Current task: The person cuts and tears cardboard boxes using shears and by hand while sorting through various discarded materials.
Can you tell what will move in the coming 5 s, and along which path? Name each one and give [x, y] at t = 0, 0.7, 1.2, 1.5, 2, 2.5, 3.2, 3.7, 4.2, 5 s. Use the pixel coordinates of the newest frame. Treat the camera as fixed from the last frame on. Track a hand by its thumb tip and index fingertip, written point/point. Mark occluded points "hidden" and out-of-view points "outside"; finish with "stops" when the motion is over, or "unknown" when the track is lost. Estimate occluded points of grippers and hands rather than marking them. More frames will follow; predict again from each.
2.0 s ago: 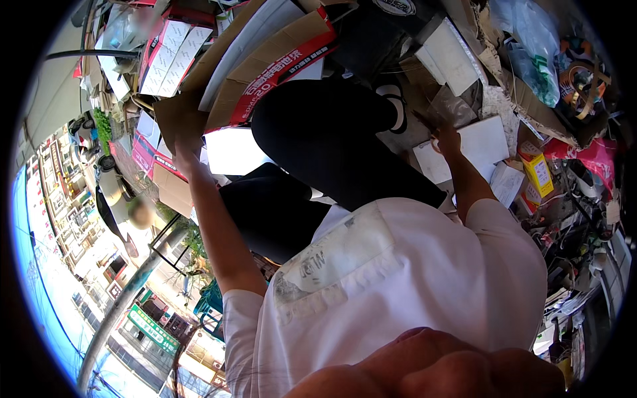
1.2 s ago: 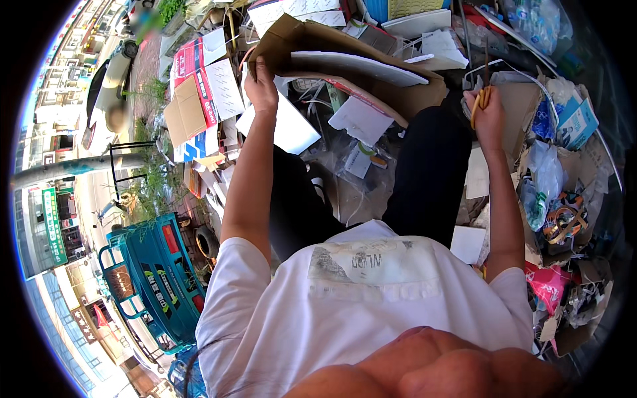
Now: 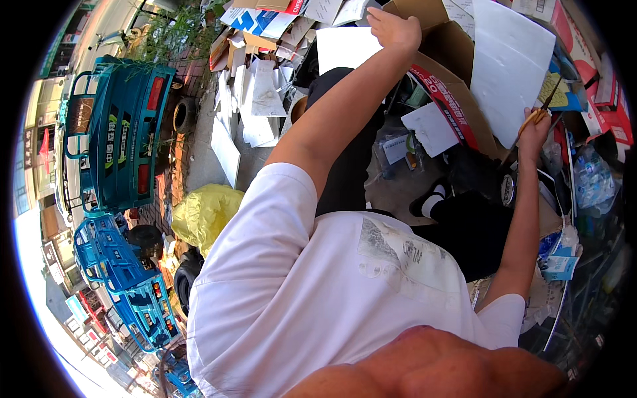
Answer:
orange-handled shears: [541, 110] [527, 103] [467, 108] [458, 111] [491, 97] [521, 98] [513, 109] [521, 98] [524, 88] [528, 84]
red and white cardboard box: [448, 90] [421, 137] [421, 137] [421, 137] [421, 137] [417, 136] [410, 136] [479, 110] [485, 96] [493, 106]
white foam sheet: [510, 68] [464, 48] [216, 64] [214, 124] [207, 149] stops
left hand: [411, 21]/[377, 11] outside/[440, 8] [212, 96]/[227, 101] [218, 139]/[225, 141] [415, 103]/[415, 74] [413, 124]/[392, 115] [396, 73]/[386, 73] [477, 91]/[480, 87] [491, 100]/[487, 81] [490, 81]/[488, 68]
right hand: [530, 109]/[536, 111] [519, 92]/[509, 91] [456, 112]/[468, 109] [449, 121]/[459, 116] [482, 95]/[483, 97] [514, 95]/[514, 93] [516, 90]/[520, 99] [516, 91]/[520, 101] [504, 89]/[521, 94] [515, 81]/[527, 90]

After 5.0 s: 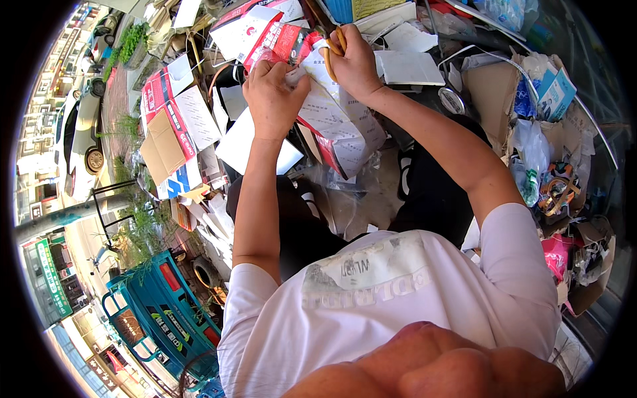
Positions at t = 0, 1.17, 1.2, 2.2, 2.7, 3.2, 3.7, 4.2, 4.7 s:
orange-handled shears: [329, 34] [302, 35] [299, 31] [358, 70] [369, 88] [365, 124] [368, 135] [378, 115] [377, 113]
red and white cardboard box: [323, 95] [276, 109] [273, 109] [332, 108] [336, 130] [335, 128] [329, 116] stops
left hand: [304, 80]/[291, 74] [219, 87]/[212, 72] [218, 91]/[210, 74] [346, 127]/[321, 112] [333, 152]/[317, 145] [312, 109]/[304, 113] [305, 90]/[302, 99] [306, 85]/[299, 93] [312, 96]/[305, 81]
right hand: [320, 49]/[336, 39] [290, 41]/[312, 37] [285, 39]/[309, 33] [348, 84]/[359, 83] [357, 96]/[367, 101] [359, 134]/[363, 143] [362, 141]/[369, 158] [374, 128]/[397, 118] [368, 125]/[393, 122]

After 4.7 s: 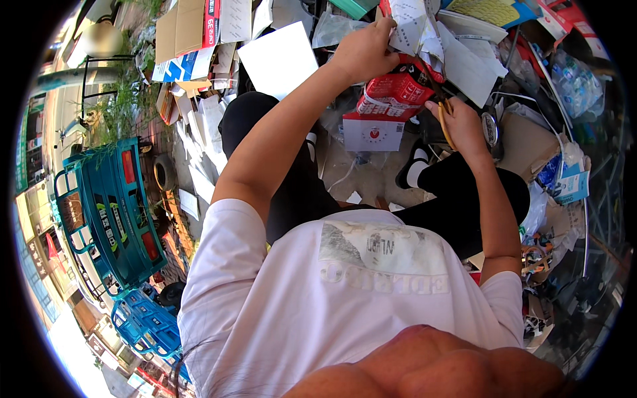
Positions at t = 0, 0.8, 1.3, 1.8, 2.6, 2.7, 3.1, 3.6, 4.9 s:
orange-handled shears: [441, 99] [458, 97] [453, 88] [452, 87] [438, 89] [434, 90] [433, 83] [430, 81] [445, 62]
left hand: [395, 46]/[394, 29] [393, 48]/[404, 38] [392, 56]/[400, 47] [393, 48]/[395, 40] [393, 41]/[387, 39] [392, 41]/[386, 40] [400, 68]/[397, 55] [398, 69]/[399, 43] [403, 88]/[413, 64]
right hand: [428, 105]/[448, 116] [453, 108]/[477, 107] [454, 101]/[479, 95] [448, 100]/[472, 97] [436, 91]/[433, 121] [433, 93]/[425, 123] [430, 83]/[417, 110] [431, 79]/[409, 102] [454, 48]/[433, 79]

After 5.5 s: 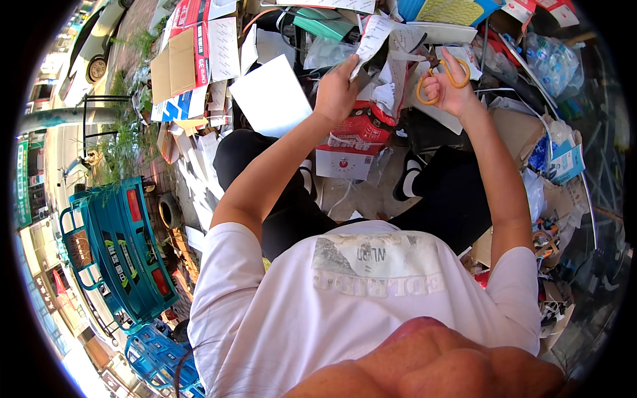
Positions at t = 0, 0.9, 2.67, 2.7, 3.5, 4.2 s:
orange-handled shears: [434, 63] [415, 80] [409, 74] [408, 73] [399, 116] [408, 100]
red and white cardboard box: [373, 90] [387, 89] [394, 85] [393, 84] [357, 80] [367, 86]
left hand: [357, 74]/[357, 58] [385, 112]/[379, 89] [381, 141]/[385, 117] [380, 144]/[384, 120] [327, 39]/[330, 31] [350, 52]/[321, 19]
right hand: [444, 48]/[427, 75] [425, 64]/[404, 99] [406, 66]/[403, 88] [404, 69]/[403, 91] [389, 128]/[409, 128] [400, 103]/[407, 122]

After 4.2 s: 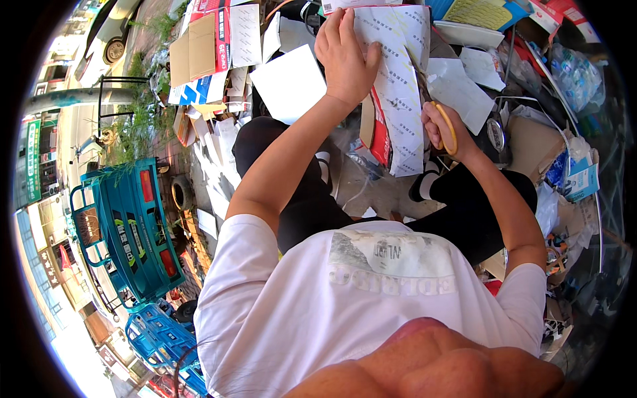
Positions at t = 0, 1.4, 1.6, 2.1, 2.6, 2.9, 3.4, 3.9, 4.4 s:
orange-handled shears: [433, 101] [424, 92] [435, 93] [537, 116] [487, 107] [478, 92] [478, 87] [478, 109] [483, 107]
red and white cardboard box: [393, 85] [415, 77] [429, 91] [442, 49] [394, 39] [402, 44] [408, 41] [381, 65] [386, 63]
left hand: [377, 48]/[349, 12] [407, 93]/[376, 54] [397, 84]/[393, 52] [374, 40]/[389, 17] [325, 28]/[339, 7] [337, 37]/[353, 16] [346, 32]/[359, 13] [333, 24]/[343, 13] [333, 28]/[346, 19]
right hand: [425, 104]/[430, 124] [427, 87]/[424, 120] [443, 87]/[437, 122] [569, 142]/[525, 151] [511, 102]/[483, 137] [507, 88]/[474, 117] [464, 89]/[467, 102] [479, 122]/[474, 125] [488, 117]/[483, 131]

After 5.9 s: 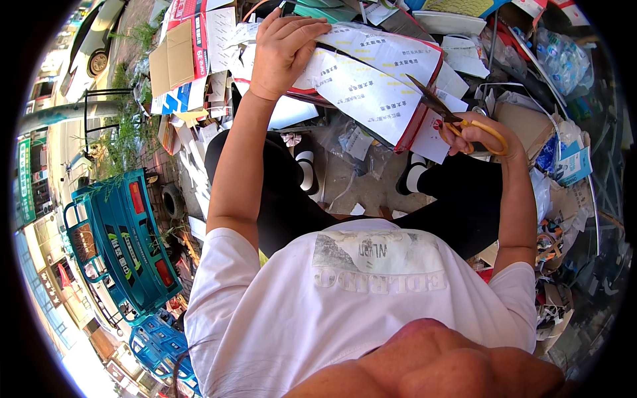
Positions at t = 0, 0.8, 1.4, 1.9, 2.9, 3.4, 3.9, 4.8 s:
orange-handled shears: [448, 116] [443, 122] [465, 70] [447, 30] [473, 48] [491, 43] [475, 31] [521, 48]
red and white cardboard box: [363, 78] [366, 80] [387, 59] [395, 42] [379, 56] [388, 55] [409, 41] [432, 48]
left hand: [313, 36]/[326, 27] [321, 41]/[336, 31] [346, 27]/[350, 18] [378, 21]/[375, 17] outside outside outside [379, 26]/outside
right hand: [463, 132]/[458, 142] [438, 132]/[445, 142] [443, 76]/[451, 86] [424, 38]/[447, 40] [438, 49]/[449, 44] [458, 40]/[469, 36] [444, 33]/[448, 29] [486, 38]/[496, 32]

